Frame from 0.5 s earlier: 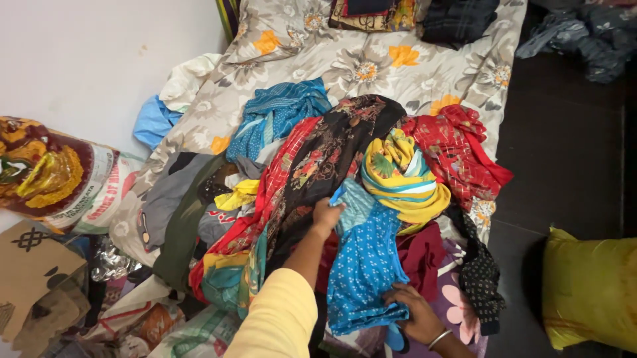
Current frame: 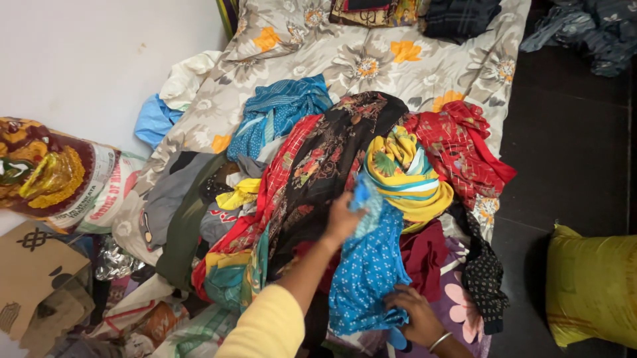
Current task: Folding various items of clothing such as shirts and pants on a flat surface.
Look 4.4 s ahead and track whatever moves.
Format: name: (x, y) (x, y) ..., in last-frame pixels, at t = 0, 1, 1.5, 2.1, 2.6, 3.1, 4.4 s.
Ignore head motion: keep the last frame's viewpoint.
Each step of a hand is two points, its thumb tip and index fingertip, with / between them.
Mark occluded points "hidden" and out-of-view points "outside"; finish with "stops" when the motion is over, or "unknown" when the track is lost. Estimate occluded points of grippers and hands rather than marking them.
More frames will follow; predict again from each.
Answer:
blue dotted garment: (367, 266) (381, 274) (383, 270) (387, 269) (391, 264) (389, 267) (363, 249)
left hand: (368, 212)/(365, 203) (373, 279)/(377, 249) (364, 261)/(368, 259) (371, 263)/(370, 244) (376, 265)/(373, 256) (366, 274)/(366, 262) (356, 208)/(385, 228)
right hand: (399, 324)/(390, 309) (420, 264)/(430, 266) (407, 244)/(414, 250) (410, 249)/(411, 256) (414, 247)/(415, 254) (416, 253)/(416, 261) (387, 237)/(384, 211)

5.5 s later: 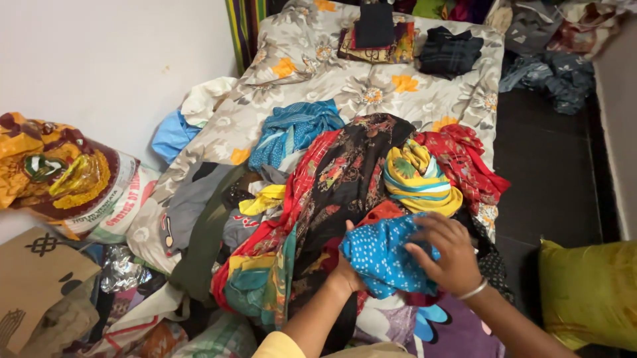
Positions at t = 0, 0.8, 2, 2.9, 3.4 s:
blue dotted garment: (388, 255) (448, 277) (593, 237) (525, 82) (455, 37)
left hand: (344, 221)/(396, 228) (399, 229)/(442, 251) (578, 225)/(566, 214) (501, 76)/(497, 76) (437, 34)/(433, 39)
right hand: (409, 256)/(413, 242) (465, 279)/(465, 267) (600, 224)/(579, 218) (538, 66)/(529, 66) (463, 28)/(457, 28)

